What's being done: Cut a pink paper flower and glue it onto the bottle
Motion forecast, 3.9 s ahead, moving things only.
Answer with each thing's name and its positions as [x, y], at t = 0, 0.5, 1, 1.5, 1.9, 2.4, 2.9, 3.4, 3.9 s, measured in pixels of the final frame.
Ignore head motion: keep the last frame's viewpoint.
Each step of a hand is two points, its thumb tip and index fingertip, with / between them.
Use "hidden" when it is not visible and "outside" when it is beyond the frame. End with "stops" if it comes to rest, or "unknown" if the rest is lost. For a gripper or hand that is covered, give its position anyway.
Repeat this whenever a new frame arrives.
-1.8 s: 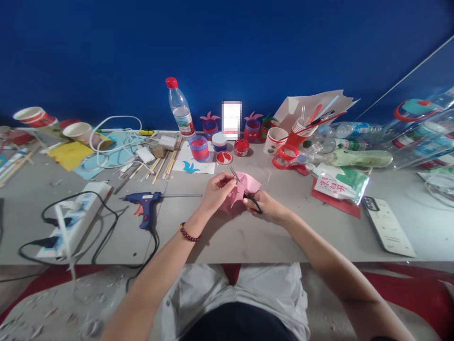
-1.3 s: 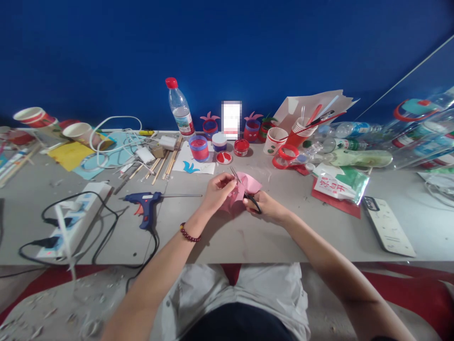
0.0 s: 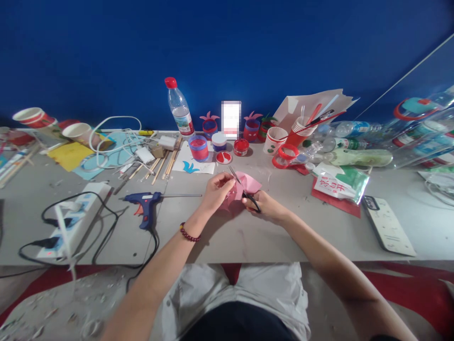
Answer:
black-handled scissors: [244, 191] [244, 192] [244, 192] [243, 193] [243, 194] [243, 194] [243, 194] [247, 189] [268, 182]
pink paper sheet: [242, 189] [241, 188] [241, 188] [242, 188] [242, 188] [241, 189] [238, 181] [243, 176] [247, 175]
pink paper flower cutout: hidden hidden hidden hidden hidden hidden [227, 190] [233, 195] [237, 186]
left hand: [236, 180]/[233, 184] [235, 180]/[232, 185] [233, 180]/[231, 186] [232, 180]/[230, 184] [231, 182]/[229, 185] [230, 183]/[228, 185] [230, 183]/[228, 185] [238, 192]/[238, 194] [240, 186]/[235, 190]
right hand: [239, 202]/[251, 207] [240, 202]/[251, 206] [239, 201]/[253, 206] [239, 201]/[252, 206] [240, 203]/[254, 206] [239, 203]/[255, 205] [239, 206]/[249, 206] [243, 198]/[247, 201] [271, 195]/[260, 199]

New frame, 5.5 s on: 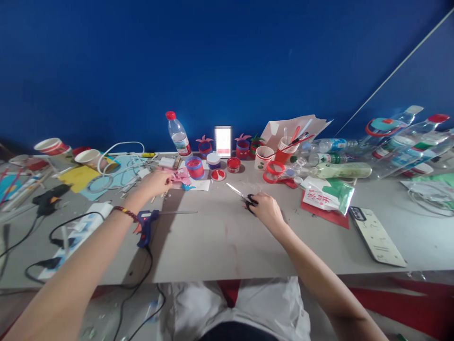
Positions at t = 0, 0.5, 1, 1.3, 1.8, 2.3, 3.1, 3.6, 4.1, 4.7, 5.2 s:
pink paper sheet: hidden [179, 172] [165, 179] stops
pink paper flower cutout: hidden [180, 176] [178, 182] [205, 203] [217, 209] stops
purple and red painted bottle piece: [195, 169] [195, 169] [195, 169] [195, 169] [195, 169] [195, 169] [197, 169] [214, 187] [214, 198] [215, 197] [215, 194]
right hand: [247, 204]/[250, 207] [246, 205]/[254, 207] [249, 206]/[253, 204] [250, 205]/[254, 202] [248, 195]/[254, 203] [225, 198]/[222, 198] [201, 163]/[197, 166] [218, 172]/[217, 175] [217, 181]/[211, 182] [121, 234]/[153, 235] [131, 240]/[152, 239]

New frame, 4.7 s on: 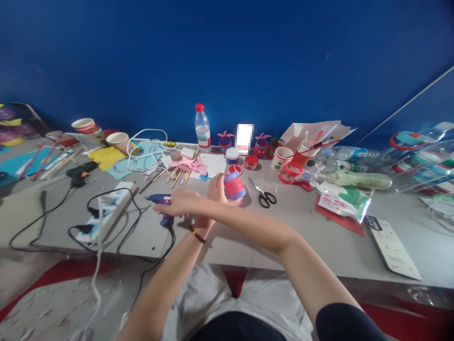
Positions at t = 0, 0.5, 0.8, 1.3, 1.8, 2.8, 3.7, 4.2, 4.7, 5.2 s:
purple and red painted bottle piece: [235, 188] [236, 186] [237, 186] [238, 186] [233, 196] [229, 178] [244, 179] [244, 184] stops
blue hot glue gun: [162, 200] [164, 201] [162, 201] [143, 171] [173, 111] [279, 173] [277, 188] [274, 191] stops
left hand: [238, 196]/[227, 174] [239, 197]/[228, 173] [242, 198]/[228, 173] [242, 199]/[228, 172] [243, 201]/[233, 178] [226, 183]/[221, 170] [247, 193]/[237, 167] [246, 198]/[235, 172] stops
right hand: [151, 209]/[176, 215] [155, 217]/[173, 219] [156, 213]/[169, 222] [137, 197]/[155, 201] [160, 136]/[174, 147] [264, 192]/[268, 194] [270, 204]/[266, 198] [268, 197]/[262, 200] [267, 198]/[263, 201] [267, 198]/[263, 203]

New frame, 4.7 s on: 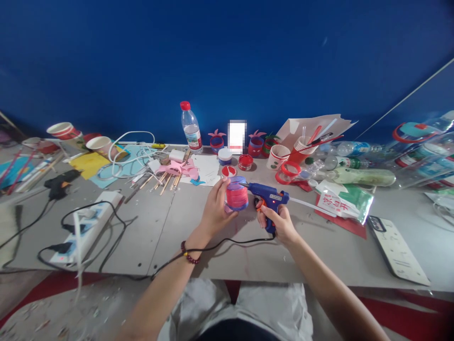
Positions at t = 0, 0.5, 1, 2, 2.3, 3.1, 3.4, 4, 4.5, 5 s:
right hand: [261, 205]/[257, 208] [261, 205]/[258, 210] [261, 205]/[260, 216] [263, 205]/[263, 223] [264, 205]/[263, 222] [265, 204]/[265, 224] stops

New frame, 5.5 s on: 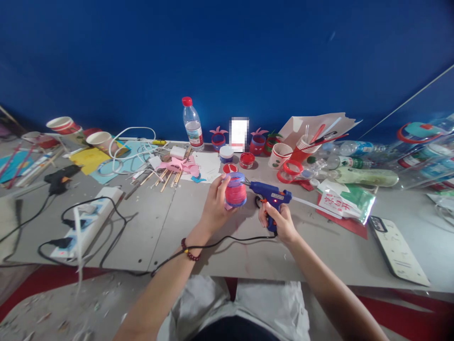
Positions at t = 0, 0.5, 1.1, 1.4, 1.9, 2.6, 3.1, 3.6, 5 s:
left hand: [241, 202]/[229, 177] [241, 202]/[229, 177] [238, 202]/[229, 178] [237, 200]/[231, 180] [235, 198]/[233, 181] [240, 205]/[226, 177] [242, 209]/[229, 179] [242, 210]/[229, 179] [239, 202]/[219, 175]
right hand: [265, 202]/[265, 225] [264, 203]/[264, 225] [264, 204]/[262, 217] [265, 203]/[261, 211] [266, 203]/[262, 211] [269, 202]/[264, 205] [265, 203]/[261, 206] [263, 204]/[260, 206] [267, 201]/[262, 202]

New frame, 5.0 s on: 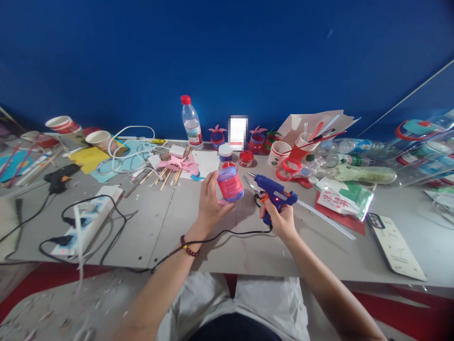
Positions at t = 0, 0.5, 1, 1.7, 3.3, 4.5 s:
purple and red painted bottle piece: [230, 185] [227, 184] [233, 185] [231, 185] [220, 180] [210, 174]
blue hot glue gun: [275, 192] [260, 196] [269, 190] [273, 187] [290, 226] [291, 227]
left hand: [237, 200]/[217, 173] [237, 197]/[215, 171] [238, 199]/[227, 176] [239, 203]/[217, 175] [228, 190]/[202, 171] [216, 186]/[197, 161]
right hand: [265, 198]/[261, 200] [265, 199]/[252, 211] [277, 192]/[260, 204] [278, 188]/[263, 200] [286, 225]/[289, 247] [292, 223]/[300, 241]

